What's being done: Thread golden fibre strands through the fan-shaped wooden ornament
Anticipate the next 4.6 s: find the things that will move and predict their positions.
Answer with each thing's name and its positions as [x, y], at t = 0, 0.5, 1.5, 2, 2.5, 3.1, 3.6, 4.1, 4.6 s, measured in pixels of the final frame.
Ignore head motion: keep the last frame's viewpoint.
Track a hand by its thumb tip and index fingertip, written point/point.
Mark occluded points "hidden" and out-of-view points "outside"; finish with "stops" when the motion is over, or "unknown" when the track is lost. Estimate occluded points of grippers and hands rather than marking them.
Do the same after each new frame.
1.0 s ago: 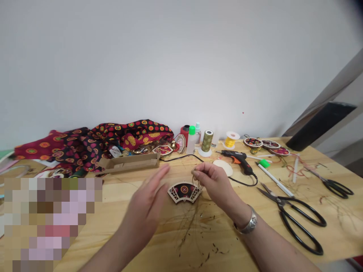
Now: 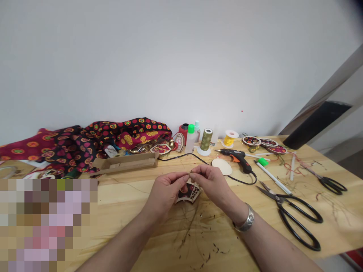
golden fibre strands: [189, 177] [188, 178] [182, 175] [184, 175] [186, 177] stops
left hand: [190, 175]/[192, 177] [190, 178]/[192, 181] [181, 171]/[181, 181] [184, 173]/[183, 177] [190, 176]/[192, 180] stops
right hand: [190, 175]/[191, 178] [190, 177]/[189, 179] [182, 199]/[182, 204] [192, 168]/[187, 167] [187, 174]/[182, 176] [189, 173]/[191, 182] [191, 172]/[194, 183] [190, 171]/[191, 185] [189, 175]/[190, 178]

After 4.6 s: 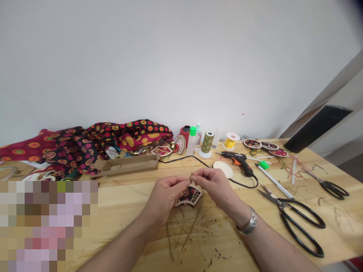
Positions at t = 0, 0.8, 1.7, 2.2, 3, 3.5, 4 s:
left hand: [192, 180]/[193, 184] [192, 185]/[193, 189] [179, 180]/[179, 177] [188, 180]/[192, 173] [192, 183]/[192, 187] [192, 184]/[193, 188] [190, 182]/[192, 182]
right hand: [191, 177]/[192, 181] [196, 174]/[195, 177] [197, 173]/[199, 178] [191, 178]/[192, 183] stops

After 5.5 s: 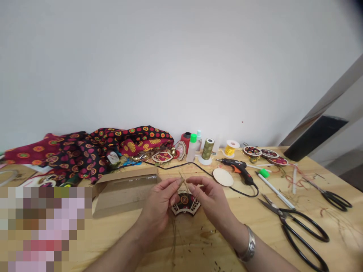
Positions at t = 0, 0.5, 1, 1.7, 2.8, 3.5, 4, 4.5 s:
left hand: [182, 179]/[183, 184] [187, 183]/[187, 186] [188, 186]/[188, 185] [187, 184]/[188, 186] [187, 185]/[188, 185] [188, 186]/[189, 187] [187, 186]/[188, 185] [186, 183]/[185, 184]
right hand: [190, 186]/[188, 184] [188, 188]/[185, 197] [188, 190]/[192, 200] [188, 189]/[187, 196] [188, 189]/[192, 198] [191, 190]/[194, 196] [189, 192]/[193, 199] [197, 228]/[193, 227]

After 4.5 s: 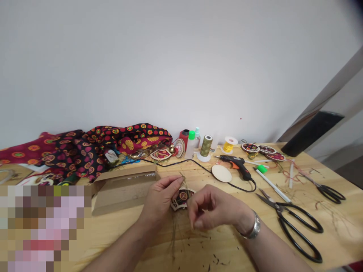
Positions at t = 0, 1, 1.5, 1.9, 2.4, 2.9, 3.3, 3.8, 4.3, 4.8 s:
golden fibre strands: [185, 184] [208, 241] [208, 243] [207, 240] [197, 212] [191, 187] [192, 188] [187, 181] stops
shallow brown cardboard box: [124, 190] [121, 192] [122, 192] [128, 184] [128, 171] stops
left hand: [185, 180]/[184, 181] [205, 245]/[211, 245] [205, 247]/[212, 245] [204, 244]/[211, 245] [196, 210]/[196, 211] [190, 187]/[192, 190] [192, 188]/[194, 191] [187, 182]/[190, 183] [184, 180]/[185, 181] [187, 182]/[187, 184]
right hand: [195, 223]/[191, 222] [154, 185]/[148, 167] [140, 182]/[152, 176] [159, 171]/[159, 173] [146, 160]/[157, 163] [192, 171]/[190, 179] [191, 184]/[193, 186] [187, 192]/[182, 185] [204, 177]/[200, 171] [194, 189]/[193, 201]

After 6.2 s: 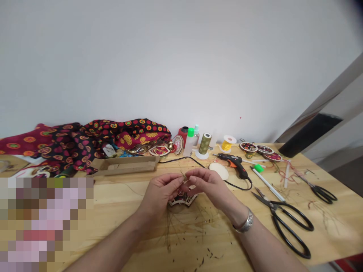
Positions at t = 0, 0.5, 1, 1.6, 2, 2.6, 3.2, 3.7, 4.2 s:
golden fibre strands: [184, 178] [184, 180] [192, 187] [187, 180] [185, 179] [184, 179] [188, 183] stops
left hand: [184, 179]/[187, 181] [184, 179]/[185, 182] [192, 190]/[195, 194] [186, 181]/[188, 185] [184, 179]/[186, 182] [183, 177]/[185, 181] [188, 182]/[190, 186] [187, 182]/[189, 187] [190, 185]/[192, 191]
right hand: [191, 178]/[186, 177] [190, 185]/[192, 192] [192, 183]/[194, 184] [188, 189]/[181, 177] [186, 188]/[185, 191] [188, 193]/[189, 204] [193, 180]/[184, 172] [188, 186]/[183, 181] [190, 180]/[190, 183]

